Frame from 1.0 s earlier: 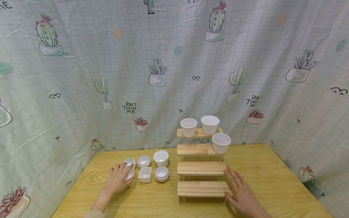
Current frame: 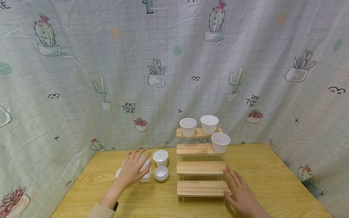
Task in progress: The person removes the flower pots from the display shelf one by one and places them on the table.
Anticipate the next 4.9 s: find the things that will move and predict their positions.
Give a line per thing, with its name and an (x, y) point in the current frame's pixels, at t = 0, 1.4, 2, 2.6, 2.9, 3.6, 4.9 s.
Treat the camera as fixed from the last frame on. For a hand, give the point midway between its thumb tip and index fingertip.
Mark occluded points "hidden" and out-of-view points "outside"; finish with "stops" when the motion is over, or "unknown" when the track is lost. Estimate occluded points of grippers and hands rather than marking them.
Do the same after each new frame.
round white flower pot: (188, 127) (188, 127) (188, 127) (188, 127) (188, 127) (188, 127) (183, 135)
left hand: (149, 160) (183, 135) (191, 127) (194, 122) (196, 122) (194, 124) (189, 134)

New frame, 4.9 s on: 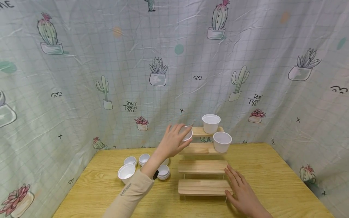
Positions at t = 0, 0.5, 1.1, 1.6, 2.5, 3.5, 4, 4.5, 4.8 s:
round white flower pot: (185, 135) (180, 147) (174, 158) (165, 170) (155, 185) (162, 187) stops
left hand: (191, 134) (186, 146) (180, 157) (171, 170) (162, 184) (169, 185) (168, 186) (169, 186) (169, 182)

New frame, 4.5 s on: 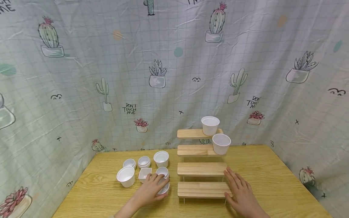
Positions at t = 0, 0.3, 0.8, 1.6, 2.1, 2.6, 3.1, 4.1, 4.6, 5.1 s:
left hand: (168, 188) (168, 184) (173, 174) (197, 163) (209, 155) (218, 148) (227, 143) (230, 143) (228, 146) (226, 150)

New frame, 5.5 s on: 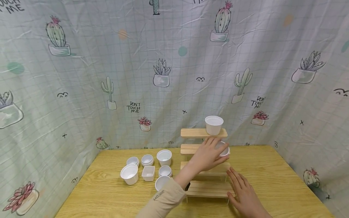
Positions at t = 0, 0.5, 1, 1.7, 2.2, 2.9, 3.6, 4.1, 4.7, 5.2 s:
round white flower pot: (220, 151) (211, 155) (203, 158) (190, 165) (180, 170) (163, 175) (146, 182) (143, 186) stops
left hand: (228, 151) (218, 156) (211, 158) (197, 165) (187, 170) (169, 174) (152, 180) (149, 184) stops

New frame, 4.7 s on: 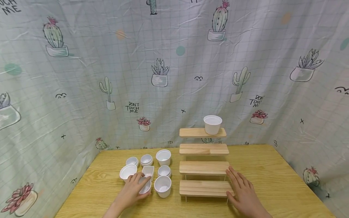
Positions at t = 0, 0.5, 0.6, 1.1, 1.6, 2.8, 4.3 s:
left hand: (149, 185) (150, 186) (149, 187) (149, 187) (150, 183) (170, 166) (213, 130)

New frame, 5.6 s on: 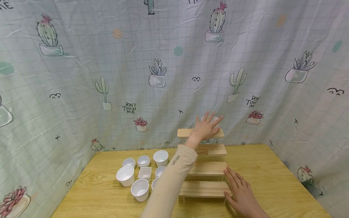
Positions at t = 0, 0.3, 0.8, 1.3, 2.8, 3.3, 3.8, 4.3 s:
round white flower pot: (210, 125) (211, 125) (210, 126) (210, 129) (197, 152) (189, 156) (178, 165) (165, 173)
left hand: (221, 122) (220, 124) (217, 125) (219, 128) (206, 152) (198, 159) (187, 166) (173, 174)

